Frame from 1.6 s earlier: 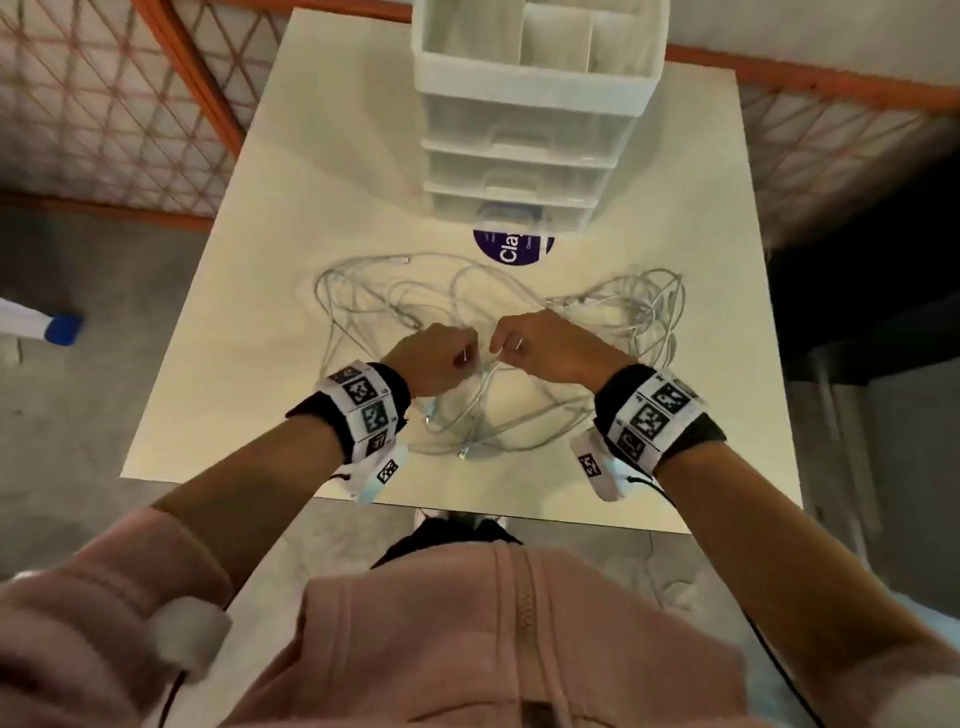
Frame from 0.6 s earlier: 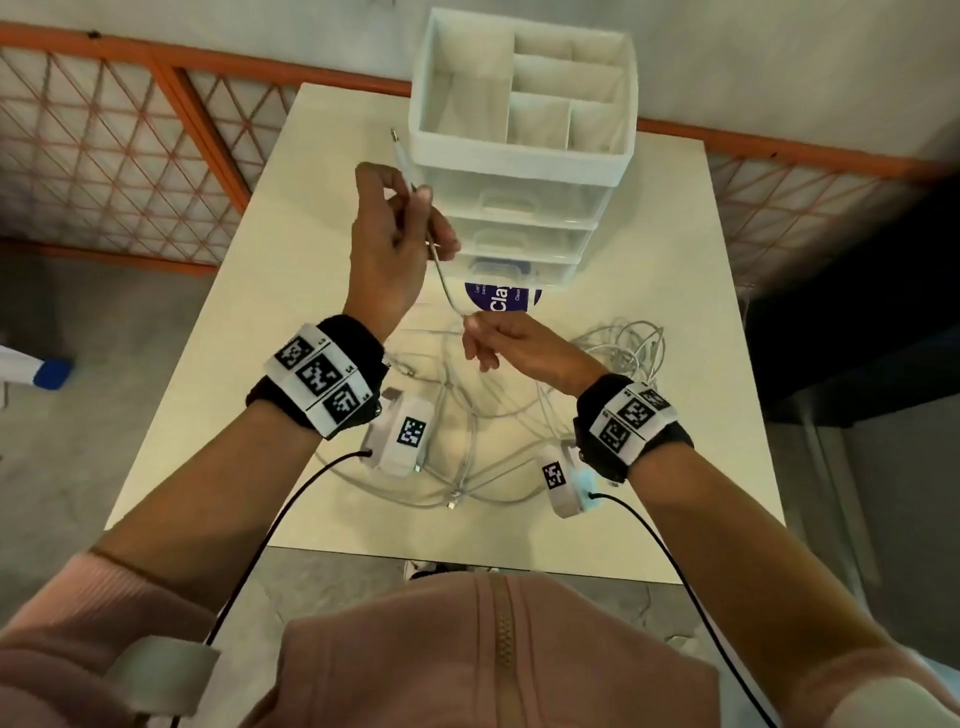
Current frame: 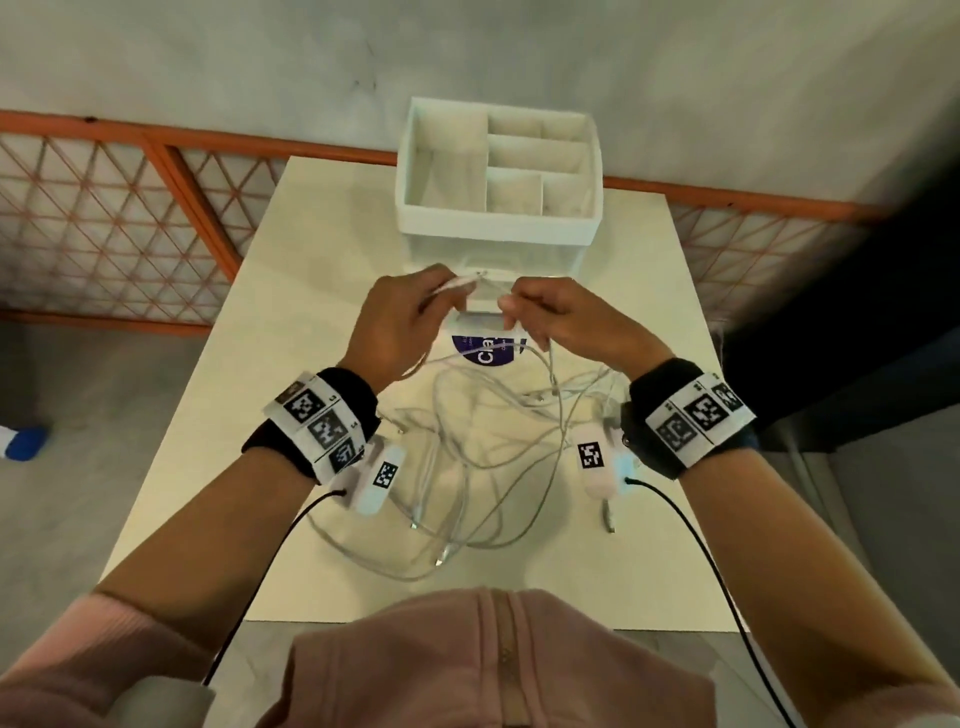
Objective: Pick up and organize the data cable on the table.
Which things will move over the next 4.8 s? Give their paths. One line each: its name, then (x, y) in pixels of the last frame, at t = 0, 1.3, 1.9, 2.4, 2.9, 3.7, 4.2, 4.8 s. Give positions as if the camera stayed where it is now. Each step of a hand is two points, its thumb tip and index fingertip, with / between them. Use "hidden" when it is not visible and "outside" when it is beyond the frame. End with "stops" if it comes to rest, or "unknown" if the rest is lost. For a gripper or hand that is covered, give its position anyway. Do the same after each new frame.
bunch of white data cables: (483, 413) (479, 409) (442, 440) (450, 448) (447, 419) (466, 409) (471, 414) (496, 420)
left hand: (462, 280)/(453, 305) (398, 263)/(393, 292) (421, 358)/(401, 367) (424, 355)/(420, 385) (427, 254)/(441, 280) (446, 292)/(437, 323) (384, 283)/(355, 286) (506, 329)/(496, 362)
right hand: (502, 299)/(511, 329) (597, 359)/(583, 368) (469, 438)/(460, 439) (448, 430)/(444, 425) (448, 334)/(463, 324) (488, 293)/(496, 302) (557, 340)/(554, 361) (514, 303)/(510, 333)

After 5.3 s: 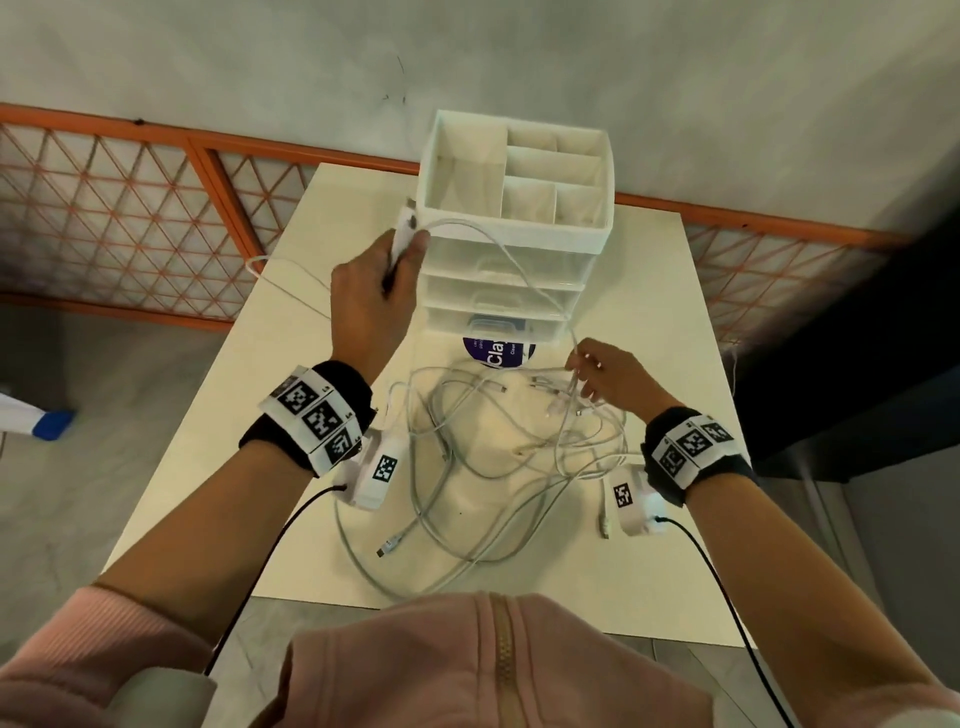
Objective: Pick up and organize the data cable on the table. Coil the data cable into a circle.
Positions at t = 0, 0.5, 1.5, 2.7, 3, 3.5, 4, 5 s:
bunch of white data cables: (487, 405) (477, 427) (453, 439) (473, 408) (473, 387) (478, 384) (482, 383) (488, 390)
left hand: (417, 233)/(402, 283) (461, 346)/(446, 345) (429, 381)/(420, 398) (472, 257)/(478, 299) (432, 223)/(431, 267) (420, 238)/(381, 274) (389, 205)/(362, 249) (471, 325)/(440, 335)
right hand: (579, 359)/(572, 372) (573, 355)/(582, 344) (468, 490)/(472, 487) (430, 387)/(430, 360) (484, 344)/(494, 331) (523, 342)/(521, 300) (585, 356)/(589, 378) (476, 298)/(489, 307)

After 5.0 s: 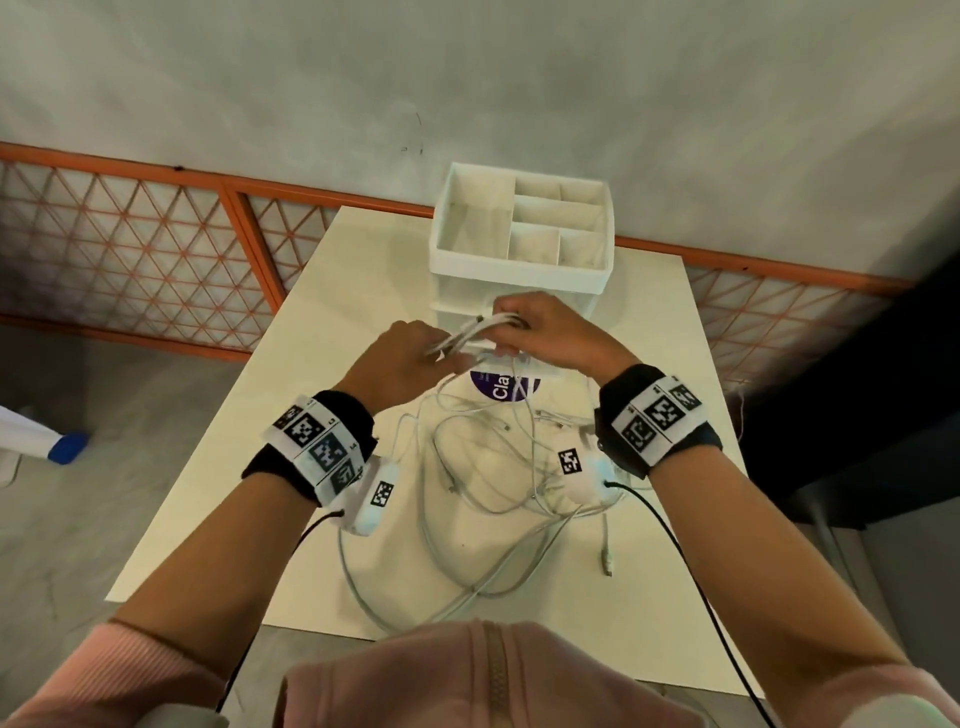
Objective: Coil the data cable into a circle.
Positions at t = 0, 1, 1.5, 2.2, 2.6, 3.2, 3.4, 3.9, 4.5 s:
bunch of white data cables: (492, 420) (504, 427) (510, 415) (498, 405) (491, 402) (492, 401) (488, 404) (477, 402) (433, 399)
left hand: (477, 358)/(448, 368) (511, 365)/(508, 331) (462, 246)/(453, 261) (433, 231)/(427, 245) (439, 220)/(432, 244) (422, 243)/(415, 260) (403, 270)/(398, 286) (372, 244)/(371, 264) (317, 217)/(316, 237)
right hand: (482, 333)/(495, 342) (527, 359)/(522, 353) (552, 427)/(554, 412) (573, 460)/(586, 438) (571, 471)/(603, 393) (518, 407)/(533, 420) (534, 426)/(550, 435) (527, 467)/(545, 441) (544, 440)/(544, 442)

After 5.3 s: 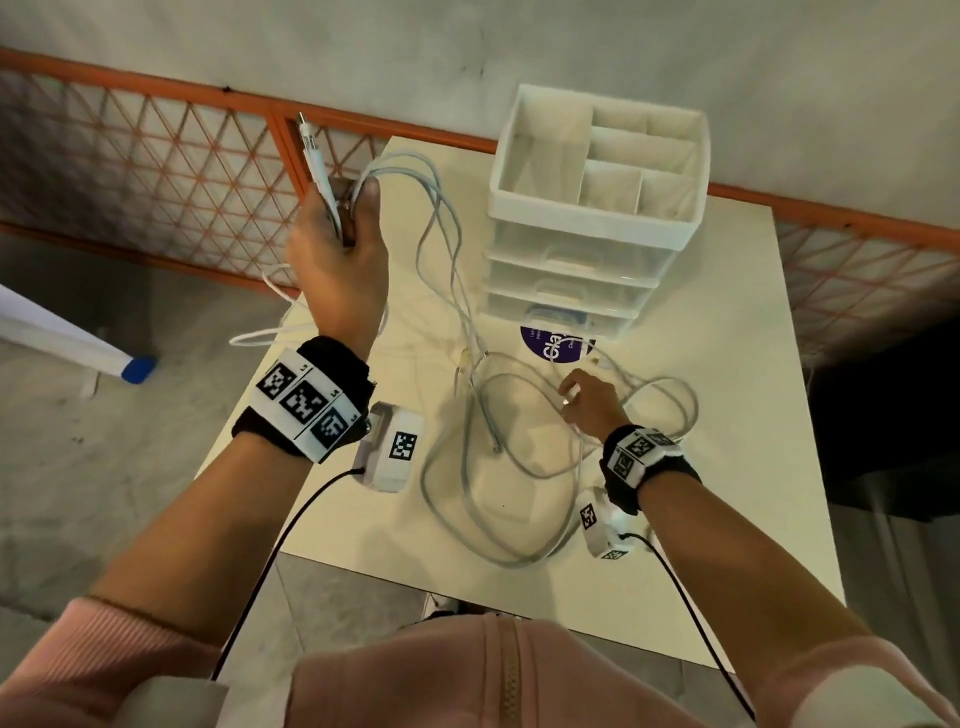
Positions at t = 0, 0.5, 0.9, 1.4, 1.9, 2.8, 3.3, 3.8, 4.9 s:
bunch of white data cables: (477, 368) (469, 376) (475, 380) (513, 405) (519, 408) (538, 406) (519, 388) (535, 385) (498, 389)
left hand: (367, 182)/(366, 213) (374, 194)/(375, 215) (387, 251)/(383, 269) (503, 253)/(507, 281) (526, 269)/(532, 313) (535, 292)/(524, 311) (415, 262)/(387, 245) (520, 266)/(510, 289) (456, 274)/(449, 285)
right hand: (571, 408)/(563, 398) (565, 402)/(563, 399) (559, 372)/(557, 361) (520, 264)/(522, 251) (524, 229)/(561, 203) (574, 286)/(569, 316) (631, 362)/(623, 384) (561, 337)/(564, 364) (598, 369)/(606, 367)

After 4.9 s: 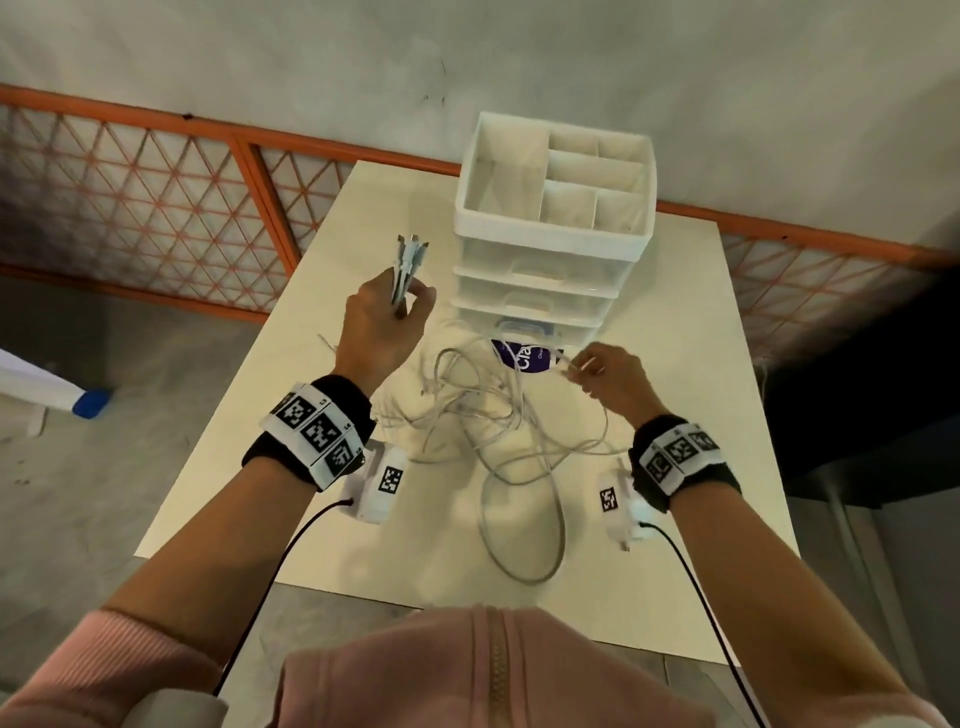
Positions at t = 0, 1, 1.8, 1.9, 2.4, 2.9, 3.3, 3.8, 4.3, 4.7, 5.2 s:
bunch of white data cables: (473, 398) (507, 404) (520, 387) (515, 393) (499, 388) (513, 388) (512, 406) (504, 404) (523, 396) (531, 394) (526, 344)
left hand: (427, 288)/(421, 299) (473, 232)/(489, 265) (550, 308)/(559, 304) (531, 291)/(532, 295) (460, 262)/(452, 242) (524, 283)/(520, 298) (482, 287)/(464, 308) (515, 316)/(498, 332) (567, 307)/(553, 326) (559, 287)/(560, 308) (545, 223)/(554, 260)
right hand: (568, 375)/(575, 373) (538, 314)/(504, 383) (574, 298)/(573, 343) (591, 303)/(604, 353) (643, 299)/(654, 331) (573, 301)/(566, 306) (646, 479)/(619, 486) (605, 447)/(605, 438) (587, 299)/(581, 308) (561, 303)/(564, 314) (494, 370)/(502, 337)

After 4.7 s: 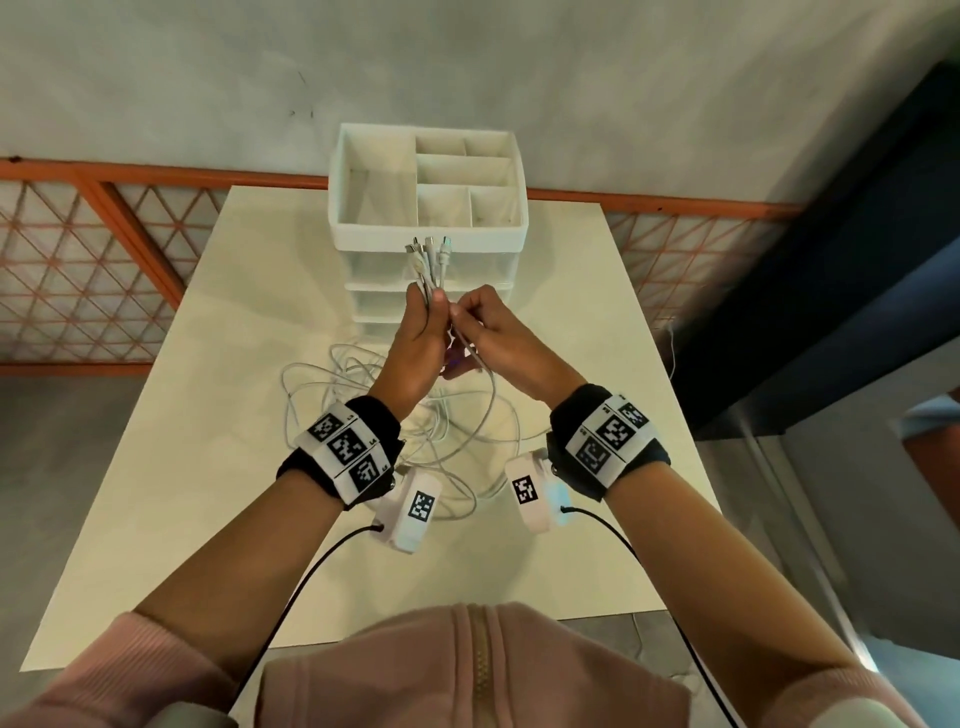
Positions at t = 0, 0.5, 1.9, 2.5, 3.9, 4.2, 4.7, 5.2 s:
bunch of white data cables: (435, 398) (416, 350) (440, 283) (454, 299) (416, 240) (454, 243) (408, 219) (411, 211)
left hand: (441, 288)/(447, 308) (403, 228)/(419, 263) (365, 344)/(335, 330) (422, 294)/(427, 271) (315, 195)/(308, 186) (385, 210)/(383, 204) (289, 185)/(274, 158) (294, 203)/(300, 211)
right hand: (447, 303)/(453, 313) (393, 381)/(399, 347) (499, 274)/(508, 297) (445, 265)/(439, 301) (565, 392)/(585, 378) (470, 363)/(457, 290) (484, 389)/(508, 402) (543, 331)/(563, 322)

